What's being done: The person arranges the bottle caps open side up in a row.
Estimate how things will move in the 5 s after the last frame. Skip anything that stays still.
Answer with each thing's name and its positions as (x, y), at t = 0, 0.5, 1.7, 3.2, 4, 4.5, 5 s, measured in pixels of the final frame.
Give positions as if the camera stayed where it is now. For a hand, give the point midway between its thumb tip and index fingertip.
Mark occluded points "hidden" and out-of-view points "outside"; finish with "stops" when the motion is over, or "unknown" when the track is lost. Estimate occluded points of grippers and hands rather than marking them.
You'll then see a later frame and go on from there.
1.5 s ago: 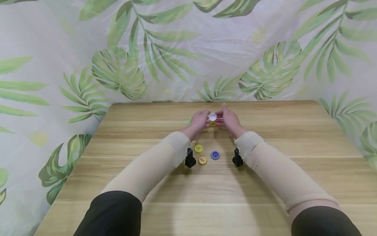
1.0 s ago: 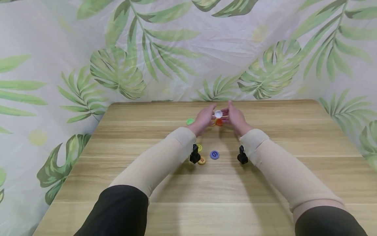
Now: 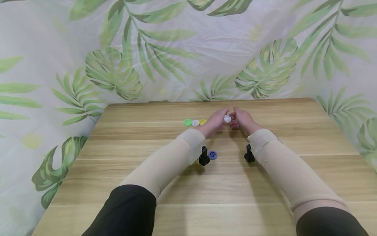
yellow bottle cap: (196, 149) (196, 149) (196, 149) (209, 135) (213, 122) (217, 115) (223, 114)
left hand: (221, 110) (219, 112) (185, 143) (198, 133) (203, 119) (207, 112) (213, 111)
right hand: (224, 112) (222, 114) (209, 129) (204, 137) (208, 121) (213, 114) (219, 110)

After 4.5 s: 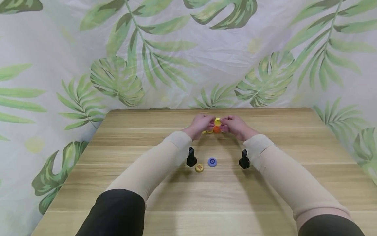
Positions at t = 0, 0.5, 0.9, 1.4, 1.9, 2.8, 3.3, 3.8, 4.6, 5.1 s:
yellow bottle cap: (217, 122) (223, 120) (226, 119) (230, 121) (234, 125) (232, 128) stops
blue bottle cap: (212, 162) (212, 162) (212, 162) (212, 162) (212, 162) (212, 162) (212, 161) (210, 148) (211, 143) (211, 142)
left hand: (207, 119) (213, 117) (216, 115) (222, 116) (228, 119) (210, 119) (201, 135) (201, 137) (204, 134) (205, 134)
right hand: (213, 121) (219, 117) (223, 116) (226, 117) (228, 121) (226, 124) (209, 154) (207, 148) (205, 142) (207, 140)

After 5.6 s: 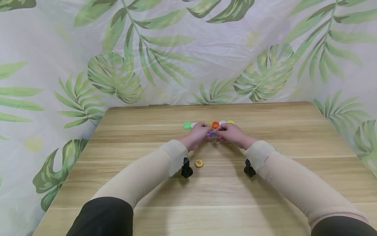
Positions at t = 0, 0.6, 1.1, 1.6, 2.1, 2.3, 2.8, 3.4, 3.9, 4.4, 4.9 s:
blue bottle cap: (211, 134) (212, 133) (219, 125) (225, 119) (228, 119) (230, 118) (236, 120) (240, 122) stops
golden orange bottle cap: (199, 163) (199, 163) (199, 163) (199, 163) (199, 163) (199, 163) (199, 163) (199, 163) (199, 163) (199, 163) (198, 156)
left hand: (204, 128) (204, 127) (210, 122) (216, 115) (219, 112) (222, 112) (228, 115) (236, 116) (221, 117) (190, 136) (185, 139)
right hand: (208, 133) (208, 133) (214, 122) (223, 113) (225, 114) (227, 114) (232, 115) (234, 117) (233, 119) (218, 134) (194, 155)

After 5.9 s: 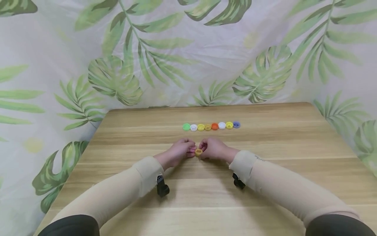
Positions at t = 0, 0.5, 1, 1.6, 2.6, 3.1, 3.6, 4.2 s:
golden orange bottle cap: (199, 152) (203, 143) (206, 135) (211, 127) (226, 119) (234, 113) (246, 116) (248, 119)
left hand: (188, 144) (193, 137) (198, 134) (201, 124) (216, 114) (223, 108) (236, 109) (243, 114)
right hand: (193, 154) (198, 143) (201, 137) (207, 124) (221, 116) (230, 110) (238, 112) (240, 116)

